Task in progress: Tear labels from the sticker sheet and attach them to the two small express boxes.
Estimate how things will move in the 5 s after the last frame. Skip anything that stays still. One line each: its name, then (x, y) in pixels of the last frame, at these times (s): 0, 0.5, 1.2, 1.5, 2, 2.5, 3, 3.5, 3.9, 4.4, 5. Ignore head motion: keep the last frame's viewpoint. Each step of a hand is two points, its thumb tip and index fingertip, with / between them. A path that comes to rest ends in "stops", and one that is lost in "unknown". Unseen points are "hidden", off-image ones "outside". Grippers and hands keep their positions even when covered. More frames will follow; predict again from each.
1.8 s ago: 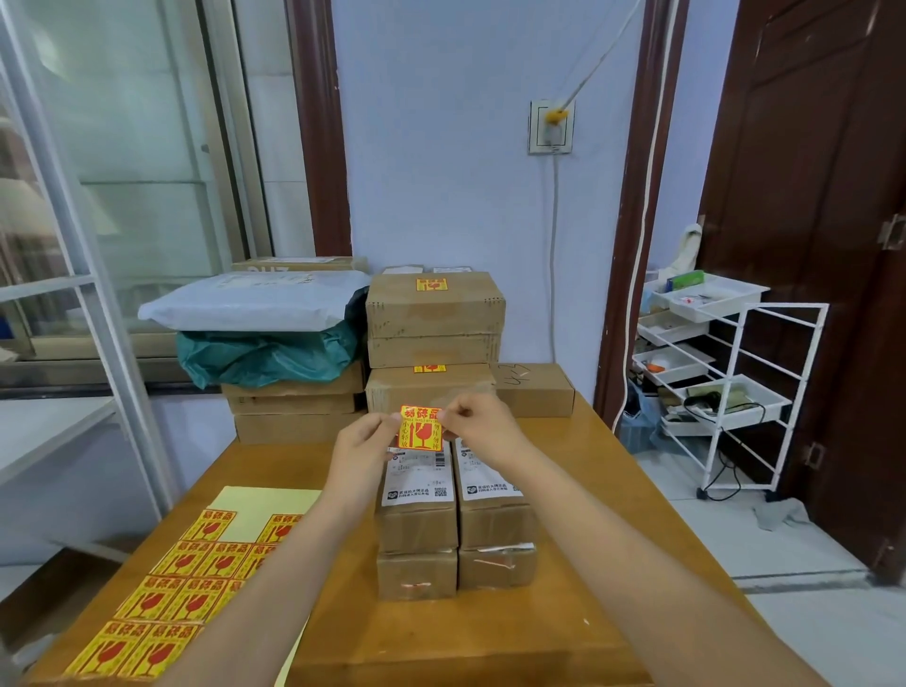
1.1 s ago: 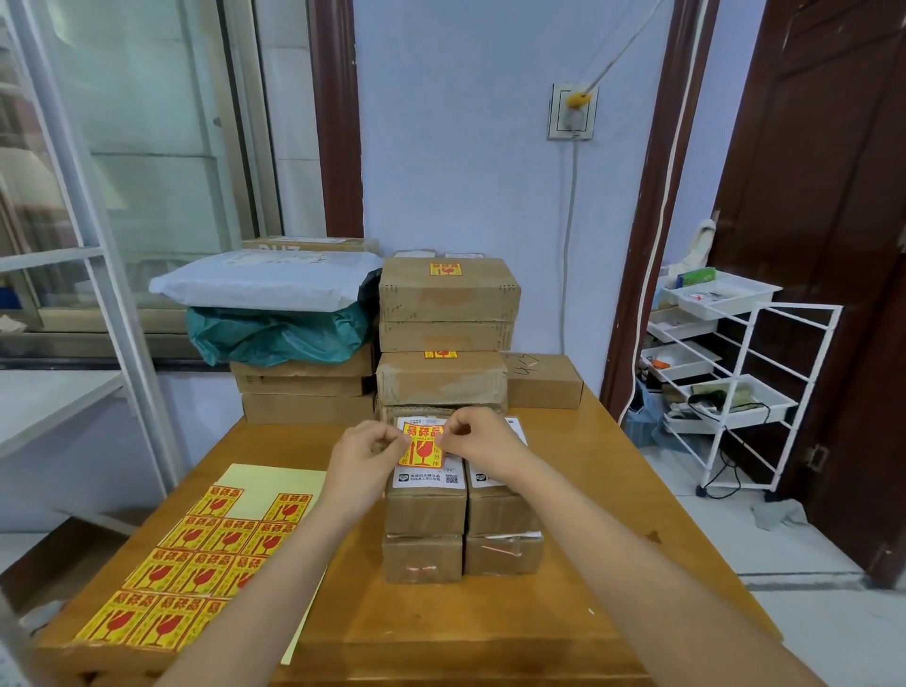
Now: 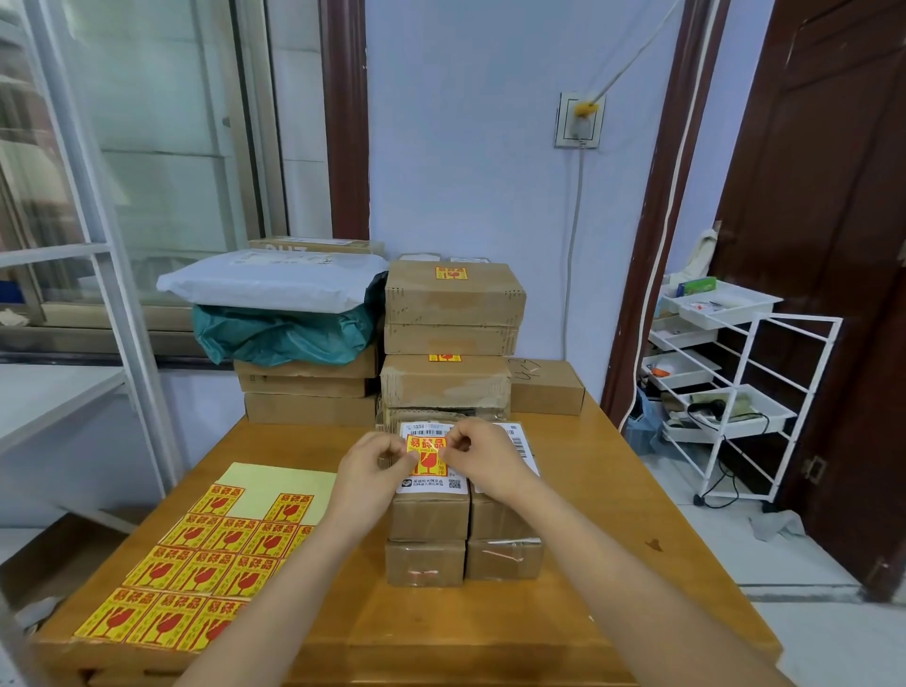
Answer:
left hand: (414, 453)/(409, 462) (412, 459)/(404, 466) (420, 463)/(405, 453) (424, 461)/(399, 435) (423, 454)/(400, 435) (393, 448)/(393, 434) (303, 452)/(316, 437) (252, 498)/(268, 476) (267, 488)/(281, 473) (267, 491)/(290, 479) (268, 492)/(290, 482)
right hand: (439, 449)/(444, 454) (436, 456)/(441, 455) (430, 459)/(436, 435) (431, 458)/(437, 424) (428, 446)/(431, 417) (459, 444)/(436, 419) (347, 404)/(334, 396) (306, 497)/(307, 476) (325, 501)/(319, 475) (327, 502)/(310, 484) (295, 510)/(307, 482)

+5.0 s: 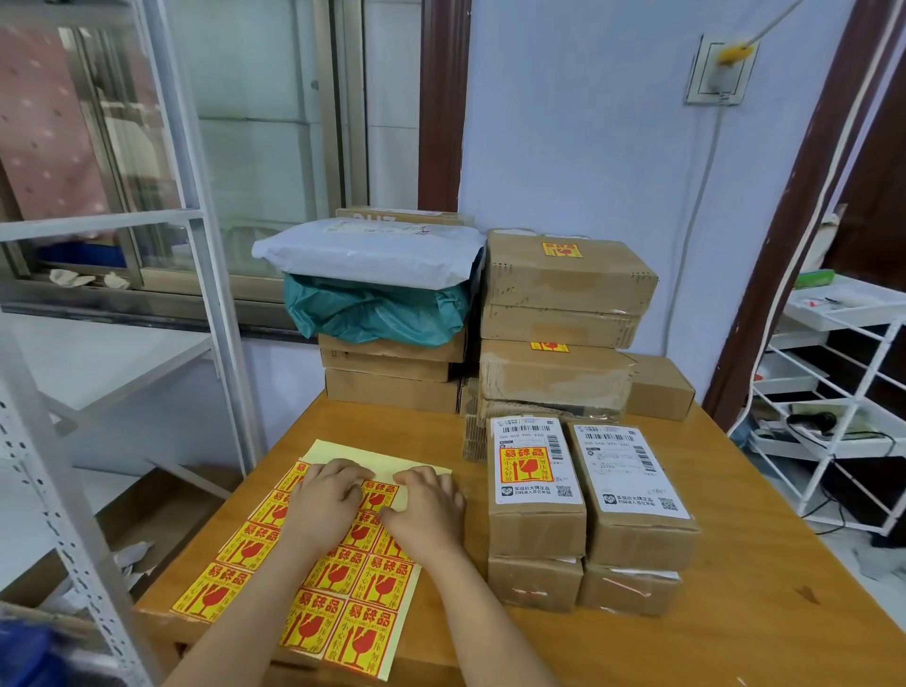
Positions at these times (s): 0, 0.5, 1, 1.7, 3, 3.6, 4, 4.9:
yellow and red fragile sticker: (377, 496) (377, 496) (377, 496) (380, 494) (372, 471) (370, 491) (375, 488) (431, 386)
left hand: (354, 476)/(374, 467) (354, 476)/(374, 467) (354, 476)/(374, 467) (372, 485)/(378, 482) (361, 466)/(366, 466) (349, 474)/(360, 479) (344, 480)/(357, 477) (388, 370)/(417, 381)
right hand: (382, 500)/(392, 469) (389, 489)/(396, 467) (388, 501)/(389, 469) (382, 484)/(395, 470) (394, 484)/(389, 475) (392, 468)/(395, 489) (389, 477)/(394, 492) (439, 394)/(442, 401)

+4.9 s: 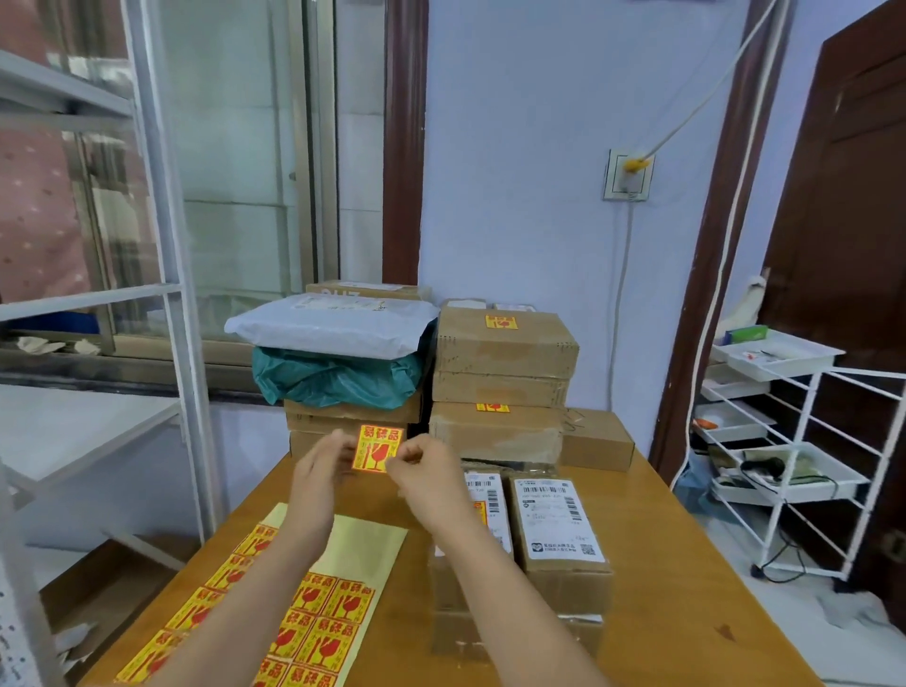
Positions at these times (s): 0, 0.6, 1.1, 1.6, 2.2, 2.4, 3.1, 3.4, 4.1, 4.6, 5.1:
yellow and red fragile sticker: (377, 449) (522, 430) (554, 447) (559, 448) (579, 466) (568, 486) (556, 511) (555, 514) stops
left hand: (342, 434)/(369, 444) (505, 413)/(514, 433) (535, 430)/(549, 448) (528, 419)/(551, 444) (520, 447)/(525, 457) (535, 487)/(536, 480) (556, 529)/(537, 489) (557, 528)/(535, 488) (554, 527)/(534, 487) (542, 507)/(530, 484) (540, 508)/(530, 483)
right hand: (387, 455)/(388, 462) (534, 450)/(538, 441) (577, 465)/(568, 430) (612, 456)/(592, 453) (593, 457)/(595, 481) (583, 477)/(591, 499) (566, 511)/(577, 520) (562, 513)/(574, 523) (565, 514)/(584, 529) (561, 509)/(571, 528) (556, 504)/(574, 489)

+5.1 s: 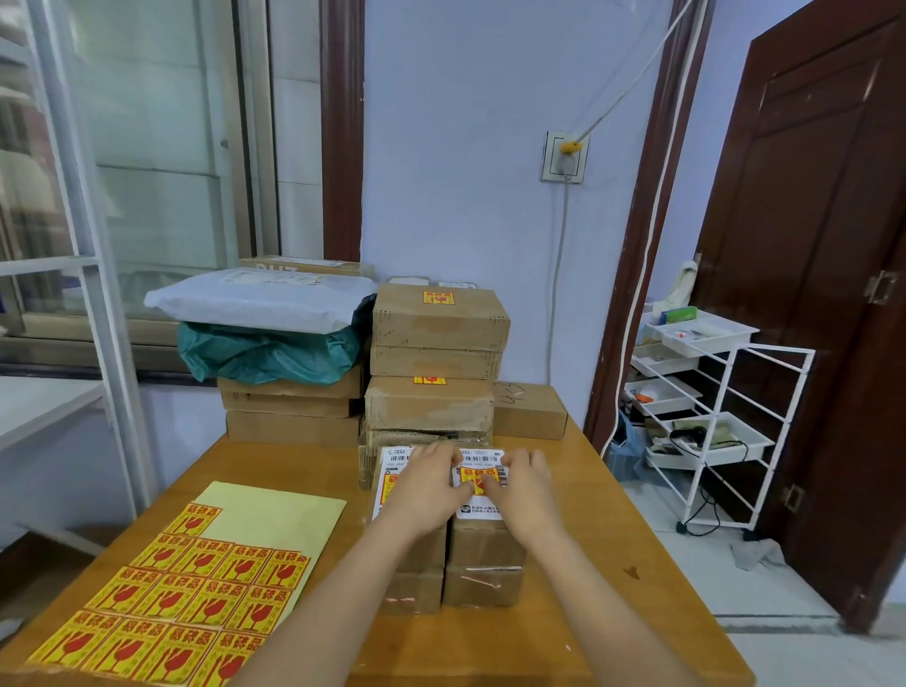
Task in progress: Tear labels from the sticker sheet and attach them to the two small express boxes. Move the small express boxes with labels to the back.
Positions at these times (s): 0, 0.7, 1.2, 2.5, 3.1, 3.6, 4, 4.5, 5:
small cardboard box with shipping label: (409, 517) (409, 517) (409, 517) (409, 517) (409, 517) (409, 517) (402, 513) (406, 512) (393, 488)
left hand: (469, 472)/(461, 450) (470, 471)/(462, 452) (468, 479)/(462, 459) (464, 480)/(461, 455) (450, 483)/(460, 452) (421, 440)/(438, 422) (369, 467)/(379, 451) (383, 475)/(411, 483) (392, 466)/(387, 454)
right hand: (484, 468)/(502, 454) (474, 469)/(501, 461) (498, 467)/(500, 460) (498, 471)/(502, 460) (508, 477)/(502, 457) (504, 461)/(512, 452) (518, 484)/(506, 482) (521, 488)/(482, 500) (514, 481)/(508, 484)

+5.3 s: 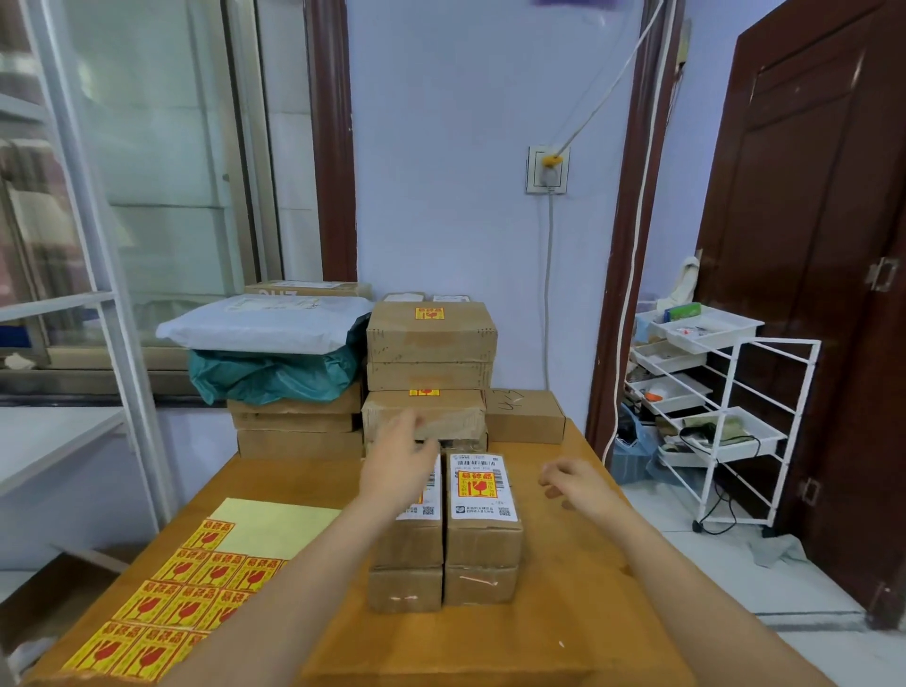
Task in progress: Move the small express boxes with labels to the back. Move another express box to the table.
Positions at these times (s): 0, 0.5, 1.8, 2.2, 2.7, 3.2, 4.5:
cardboard box marked 4-3: (525, 415) (525, 415) (524, 403) (526, 406) (540, 417) (560, 415) (509, 394)
left hand: (428, 432)/(423, 409) (544, 427)/(528, 410) (518, 412)/(494, 401) (518, 413)/(496, 407) (511, 408)/(496, 416) (532, 404)/(519, 396) (435, 374)/(434, 375)
right hand: (542, 470)/(535, 477) (585, 457)/(591, 470) (550, 418)/(554, 410) (560, 427)/(558, 409) (571, 425)/(579, 422) (594, 434)/(606, 432) (592, 386)/(586, 369)

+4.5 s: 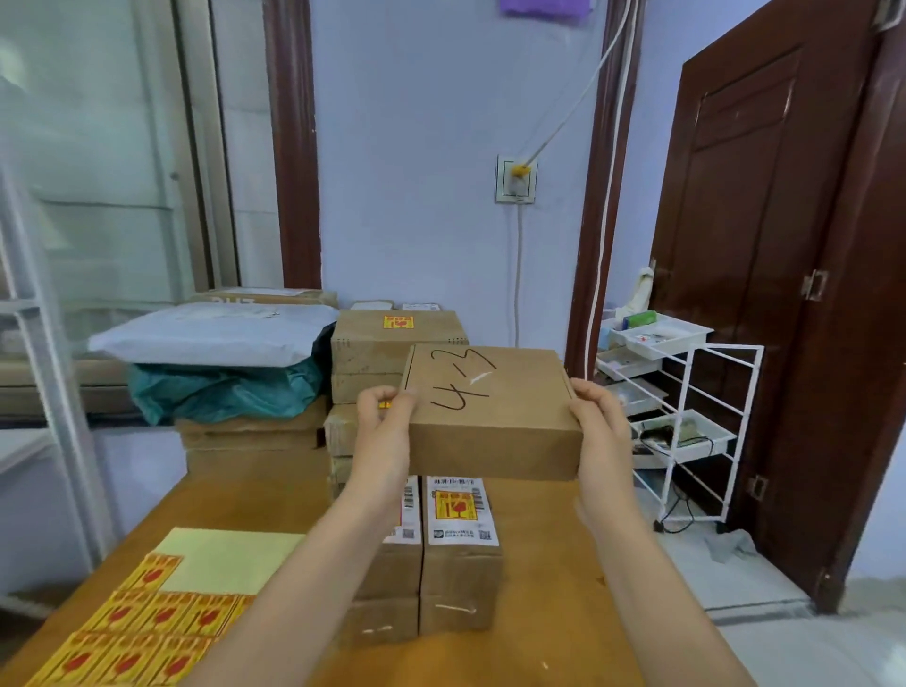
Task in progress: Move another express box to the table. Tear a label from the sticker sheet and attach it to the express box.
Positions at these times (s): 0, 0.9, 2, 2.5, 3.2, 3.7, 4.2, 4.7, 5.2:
cardboard box marked 4-3: (491, 408) (417, 496) (418, 494) (415, 494) (423, 486) stops
left hand: (411, 388)/(409, 389) (337, 476)/(338, 473) (301, 478)/(332, 479) (307, 486)/(339, 503) (315, 497)/(319, 492) (222, 552)/(204, 536) (175, 555)/(159, 520) (152, 560)/(159, 546) (131, 559)/(146, 554)
right hand: (573, 397)/(566, 379) (478, 483)/(489, 448) (499, 473)/(480, 472) (491, 476)/(479, 479) (501, 459)/(502, 437) (260, 540)/(244, 543) (197, 578)/(205, 559) (185, 576)/(187, 550) (143, 608)/(137, 589)

